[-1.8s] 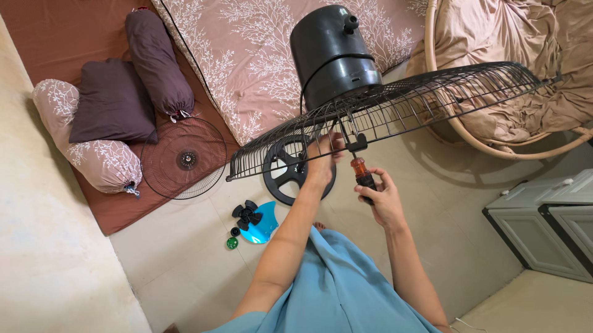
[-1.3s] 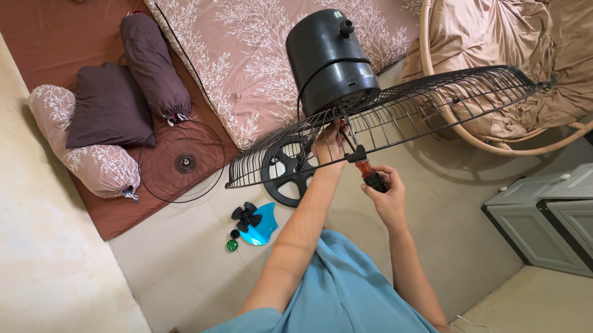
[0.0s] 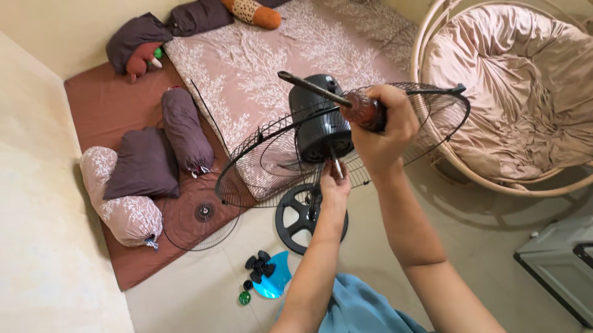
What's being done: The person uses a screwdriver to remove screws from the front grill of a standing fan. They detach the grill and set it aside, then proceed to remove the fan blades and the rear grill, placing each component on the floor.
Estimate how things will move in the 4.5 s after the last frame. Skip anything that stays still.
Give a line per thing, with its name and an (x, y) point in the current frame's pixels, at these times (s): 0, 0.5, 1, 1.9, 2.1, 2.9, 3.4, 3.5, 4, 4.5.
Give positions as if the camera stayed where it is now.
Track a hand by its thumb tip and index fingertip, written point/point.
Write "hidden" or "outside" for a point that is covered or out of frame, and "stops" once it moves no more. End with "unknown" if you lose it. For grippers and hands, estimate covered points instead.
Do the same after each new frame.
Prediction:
screwdriver with orange and black handle: (352, 105) (340, 101) (352, 115) (353, 149) (326, 141) (291, 223) (263, 257) (256, 252) (243, 239) (257, 276)
black wire rear fan grill: (338, 146) (343, 148) (344, 160) (338, 182) (315, 192) (260, 309) (220, 280) (214, 265) (211, 232) (184, 202)
left hand: (327, 164)/(328, 162) (327, 163)/(332, 164) (326, 182)/(329, 182) (300, 232)/(304, 239) (279, 254)/(281, 256) outside outside (207, 329)/(207, 330) (220, 324)/(222, 324) outside
right hand: (345, 100)/(372, 96) (344, 97)/(365, 90) (344, 109)/(373, 106) (341, 142)/(378, 148) (310, 146)/(338, 143) (303, 246)/(296, 238) (256, 272)/(259, 270) (248, 264)/(251, 262) (234, 245)/(236, 244) (250, 287)/(255, 281)

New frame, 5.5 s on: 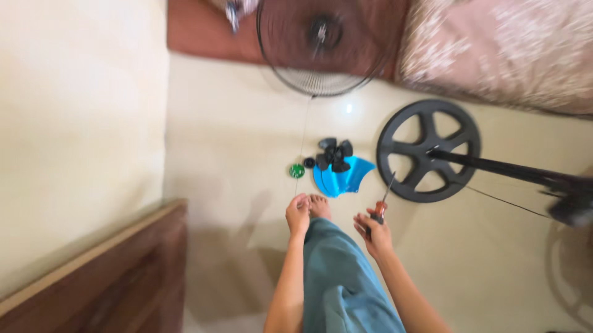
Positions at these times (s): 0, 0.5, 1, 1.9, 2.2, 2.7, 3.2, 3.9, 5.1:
screwdriver with orange and black handle: (381, 207) (520, 255) outside outside outside outside outside hidden outside
left hand: (306, 199)/(305, 194) (381, 187)/(386, 177) outside unknown
right hand: (364, 217)/(368, 210) (483, 270)/(490, 255) outside outside outside outside outside unknown

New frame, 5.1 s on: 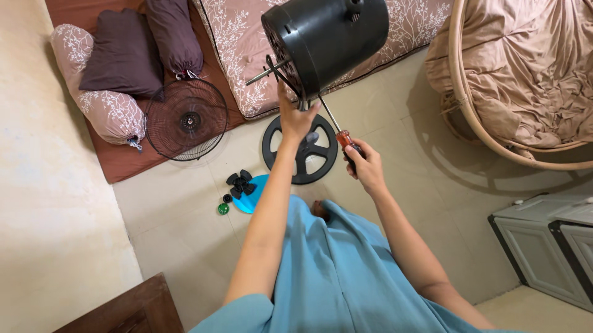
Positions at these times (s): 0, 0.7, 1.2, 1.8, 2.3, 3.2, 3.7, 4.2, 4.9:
screwdriver with orange and black handle: (344, 138) (340, 137) (347, 135) (352, 151) (347, 141) (325, 122) (324, 121) (326, 120) (329, 123)
black standing fan with motor head: (324, 39) (326, 44) (314, 44) (319, 50) (316, 43) (281, 33) (279, 22) (280, 22) (272, 41)
left hand: (315, 104)/(282, 81) (314, 94)/(304, 89) (308, 102)/(298, 101) (298, 119)/(293, 113) (312, 112)/(293, 104) (252, 45)/(258, 39) (243, 32)/(252, 24) (247, 38)/(254, 31) (247, 66)/(251, 63)
right hand: (348, 148)/(346, 142) (341, 149)/(345, 140) (359, 147)/(351, 140) (363, 165)/(355, 150) (351, 157)/(352, 138) (341, 139)/(344, 130) stops

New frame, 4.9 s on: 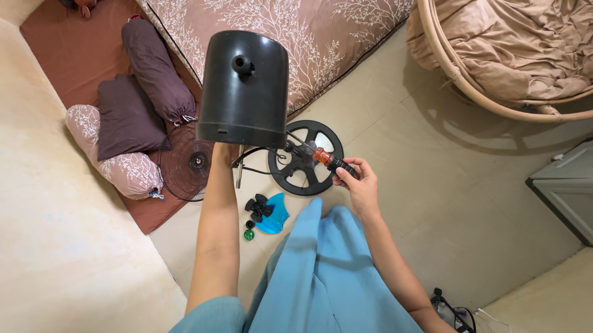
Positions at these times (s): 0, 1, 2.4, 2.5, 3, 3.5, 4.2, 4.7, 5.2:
screwdriver with orange and black handle: (322, 156) (382, 158) (193, 161) (188, 170) (194, 199) (213, 205) (197, 204) (170, 197) (154, 209)
black standing fan with motor head: (244, 89) (286, 155) (199, 272) (208, 282) (258, 301) (242, 279) (190, 280) (132, 226) (122, 222)
left hand: (230, 106)/(233, 100) (263, 156)/(265, 152) (217, 214)/(212, 227) (227, 224)/(223, 236) (268, 251)/(264, 263) (267, 249)/(262, 259) (229, 246)/(223, 256) (151, 233)/(151, 255) (124, 238)/(129, 241)
right hand: (339, 168)/(344, 160) (408, 155)/(398, 145) (199, 173)/(203, 172) (194, 180)/(198, 182) (200, 207)/(201, 210) (215, 214)/(206, 216) (204, 214)/(200, 215) (167, 209)/(160, 212) (137, 218)/(131, 223)

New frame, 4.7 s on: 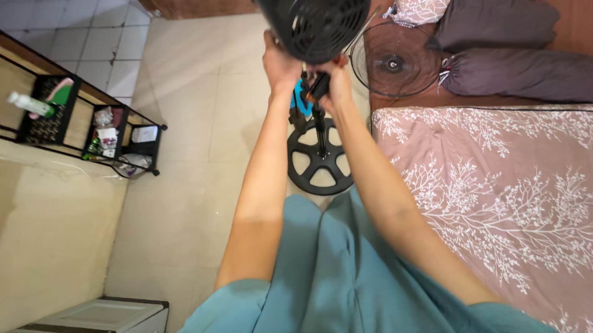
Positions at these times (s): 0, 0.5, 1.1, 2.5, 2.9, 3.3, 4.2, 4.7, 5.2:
screwdriver with orange and black handle: (332, 72) (328, 53) (333, 60) (337, 117) (337, 124) (331, 118) (317, 106) hidden hidden
black standing fan with motor head: (315, 23) (326, 15) (340, 13) (334, 28) (330, 35) (351, 33) (340, 50) (333, 80) (307, 92)
left hand: (302, 39)/(279, 32) (306, 11)/(305, 16) (312, 12)/(299, 10) (308, 68)/(293, 67) (307, 70)/(290, 64) (305, 81)/(303, 68) (294, 70)/(289, 59) (285, 86)/(284, 62) (267, 88)/(270, 71)
right hand: (318, 64)/(319, 56) (325, 31)/(324, 25) (326, 31)/(327, 28) (343, 79)/(337, 78) (344, 81)/(338, 82) (361, 73)/(353, 73) (344, 63)/(345, 61) (341, 82)/(345, 82) (322, 104)/(330, 106)

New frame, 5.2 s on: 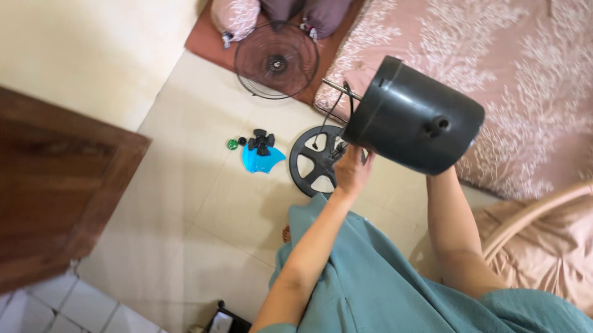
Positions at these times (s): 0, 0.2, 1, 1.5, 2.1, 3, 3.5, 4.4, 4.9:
screwdriver with orange and black handle: hidden hidden hidden hidden (392, 183) (247, 181) (238, 157) (247, 164) (306, 97)
black standing fan with motor head: (414, 116) (417, 116) (404, 122) (397, 118) (423, 119) (423, 225) stops
left hand: (374, 149)/(364, 138) (377, 150)/(367, 144) (378, 152)/(370, 147) (379, 150)/(371, 146) (382, 155)/(373, 144) (211, 203)/(213, 204) (213, 191)/(215, 191) (244, 168)/(247, 169) (323, 109)/(316, 105)
right hand: (426, 110)/(423, 106) (426, 113)/(423, 108) (416, 121)/(415, 119) (406, 130)/(405, 128) (385, 170)/(387, 169) (239, 187)/(240, 188) (232, 162)/(231, 159) (245, 172)/(249, 160) (374, 133)/(371, 131)

